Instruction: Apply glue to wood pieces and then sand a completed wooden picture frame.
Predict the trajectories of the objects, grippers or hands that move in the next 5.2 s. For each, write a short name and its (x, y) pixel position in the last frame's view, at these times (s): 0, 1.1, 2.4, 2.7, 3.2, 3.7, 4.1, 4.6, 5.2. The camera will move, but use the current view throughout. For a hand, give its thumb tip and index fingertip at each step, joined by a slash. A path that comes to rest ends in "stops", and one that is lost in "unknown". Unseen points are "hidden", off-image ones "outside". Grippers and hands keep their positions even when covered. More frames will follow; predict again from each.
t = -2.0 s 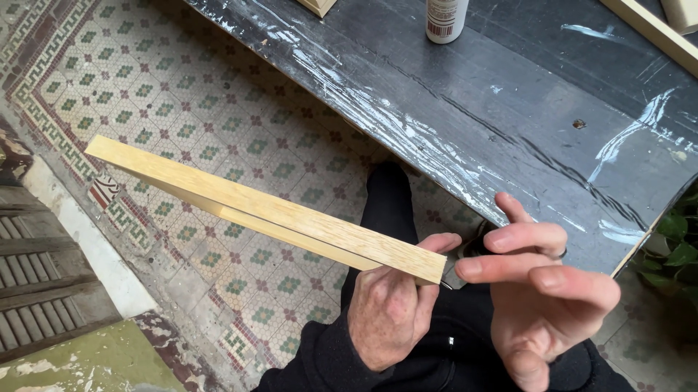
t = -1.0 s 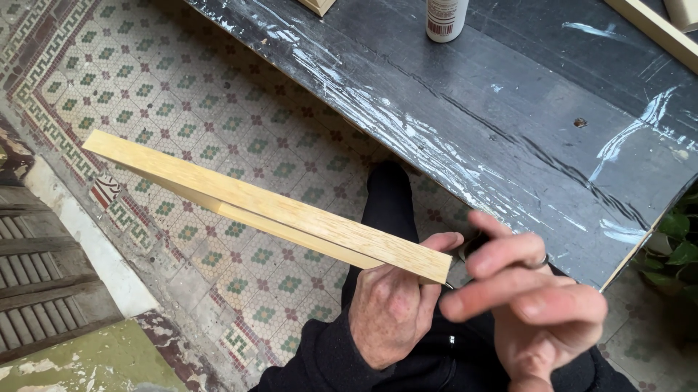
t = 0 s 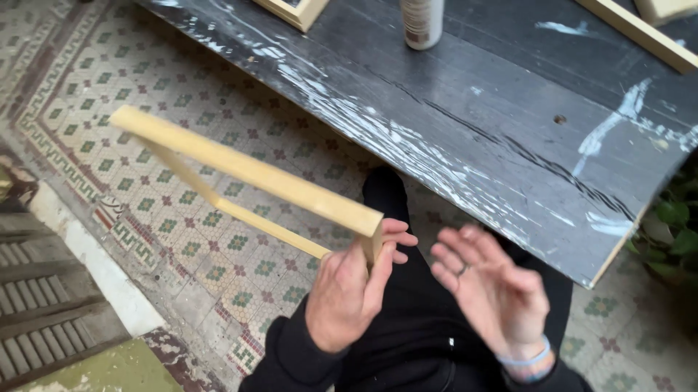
light wooden picture frame: (256, 196) (276, 75) outside outside outside outside outside stops
left hand: (394, 247)/(400, 226) (355, 175)/(351, 164) (369, 24)/(367, 13) outside outside (445, 5)/outside outside (376, 200)/(420, 108) (267, 228)/(311, 151)
right hand: (502, 268)/(456, 224) (480, 312)/(453, 279) (488, 307)/(457, 281) (464, 318)/(445, 301) unknown

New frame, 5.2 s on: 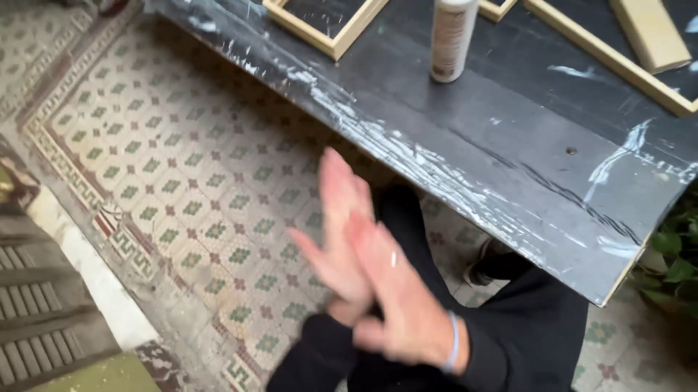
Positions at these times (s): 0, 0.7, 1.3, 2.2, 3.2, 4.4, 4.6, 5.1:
white glue bottle with brown nozzle: (453, 33) (453, 33) (453, 33) (453, 33) (453, 33) (446, 0) outside outside
left hand: (282, 231)/(324, 158) (274, 269)/(306, 182) (255, 256)/(292, 181) (272, 227)/(300, 170) (412, 217)/(419, 187) outside outside outside
right hand: (351, 355)/(346, 245) (320, 323)/(325, 216) (310, 335)/(309, 236) (303, 270)/(324, 218) (498, 210)/(398, 204) outside outside (509, 54)/(511, 12)

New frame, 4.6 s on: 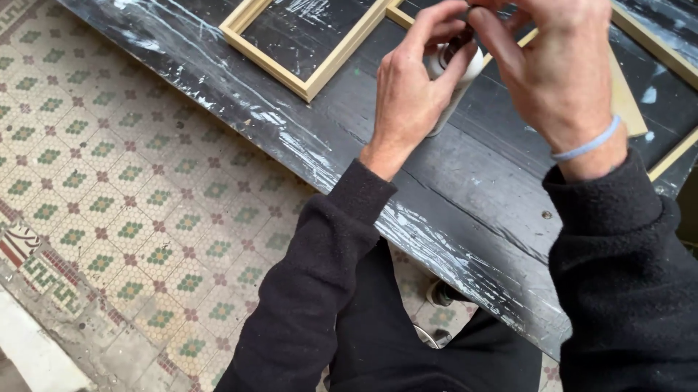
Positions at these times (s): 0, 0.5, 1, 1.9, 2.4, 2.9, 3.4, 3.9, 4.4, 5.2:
white glue bottle with brown nozzle: (454, 81) (406, 55) (510, 152) stops
wooden sanding block: (626, 100) (626, 100) (626, 100) (626, 100) (617, 111) outside (639, 350) (571, 329) (546, 322) (545, 326)
light wooden picture frame: (635, 87) (635, 87) (635, 87) (635, 87) (635, 87) (595, 144) (531, 227) (502, 228) (493, 222) (501, 220)
left hand: (475, 51)/(458, 7) (417, 53)/outside (352, 71)/(322, 32) (406, 241)/(400, 201) (530, 226)/(545, 201) (561, 196)/(581, 191) (475, 296)/(505, 284) (473, 319)/(488, 298) (470, 306)/(492, 297) (469, 305)/(489, 298)
right hand: (489, 26)/(493, 13) (528, 167)/(525, 113) (563, 263)/(511, 214) (482, 370)/(472, 340) (590, 140)/(635, 104) outside (601, 379)/(642, 347) (546, 365)/(563, 326) (531, 364)/(541, 324) (526, 367)/(540, 329)

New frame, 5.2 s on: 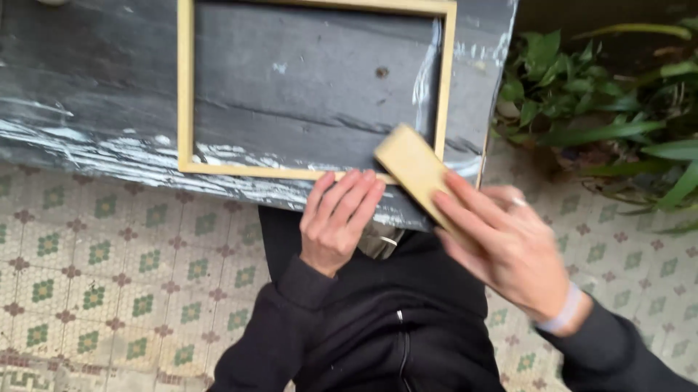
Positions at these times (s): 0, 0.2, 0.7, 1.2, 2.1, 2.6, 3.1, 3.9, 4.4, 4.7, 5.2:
wooden sanding block: (436, 191) (429, 165) (459, 155) (475, 173) (450, 151) (466, 172) (450, 186) (431, 186) (433, 156) (428, 161) (454, 155)
right hand: (445, 238)/(439, 193) (438, 214)/(430, 170) (458, 201)/(460, 154) (483, 217)/(474, 176) (454, 199)/(456, 152) (478, 217)/(472, 174) (462, 232)/(453, 191) (444, 237)/(434, 193) (441, 209)/(435, 163) (437, 211)/(435, 166) (455, 200)/(458, 156)

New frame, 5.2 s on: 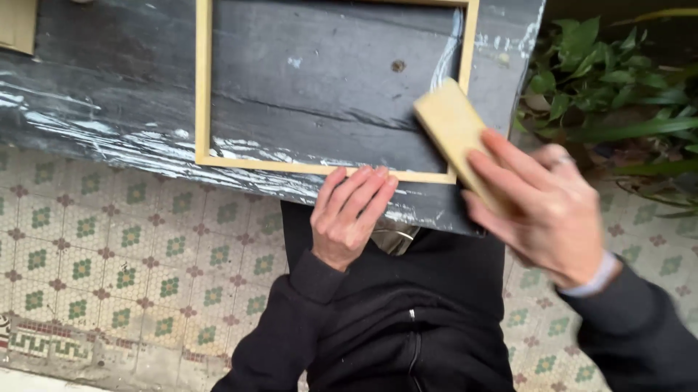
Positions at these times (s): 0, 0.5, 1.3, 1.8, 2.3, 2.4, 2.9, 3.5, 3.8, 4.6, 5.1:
wooden sanding block: (471, 155) (480, 166) (476, 171) (460, 182) (437, 164) (474, 171) (461, 178) (480, 168) (480, 165) (486, 174) (472, 187)
right hand: (471, 198)/(476, 154) (480, 205)/(483, 167) (477, 214)/(480, 171) (466, 224)/(464, 180) (448, 210)/(450, 167) (478, 217)/(482, 171) (462, 228)/(468, 180) (475, 207)/(483, 165) (477, 200)/(486, 161) (496, 217)/(489, 174) (491, 232)/(480, 190)

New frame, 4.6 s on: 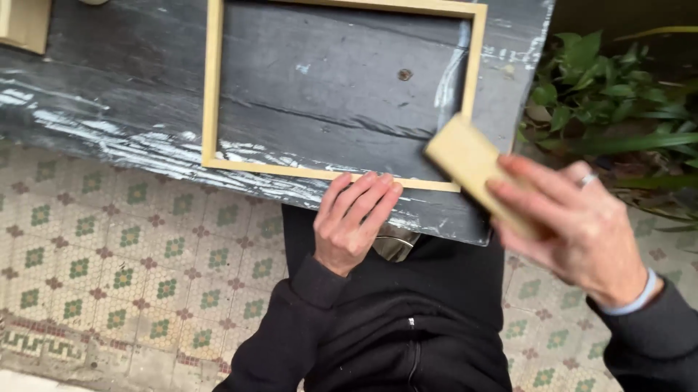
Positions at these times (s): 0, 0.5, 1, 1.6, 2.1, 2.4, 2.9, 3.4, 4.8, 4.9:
wooden sanding block: (493, 183) (479, 196) (458, 198) (475, 195) (453, 189) (456, 192) (445, 177) (459, 159) (452, 149) (458, 170)
light wooden picture frame: (342, 90) (333, 84) (331, 86) (333, 82) (329, 85) (328, 84) (330, 82) (335, 79) (337, 71) (331, 76)
right hand: (502, 227)/(497, 183) (498, 242)/(487, 199) (475, 244)/(464, 199) (495, 239)/(481, 197) (466, 238)/(458, 192) (465, 244)/(463, 196) (461, 226)/(454, 186) (464, 206)/(473, 160) (445, 191)/(459, 146) (458, 214)/(465, 170)

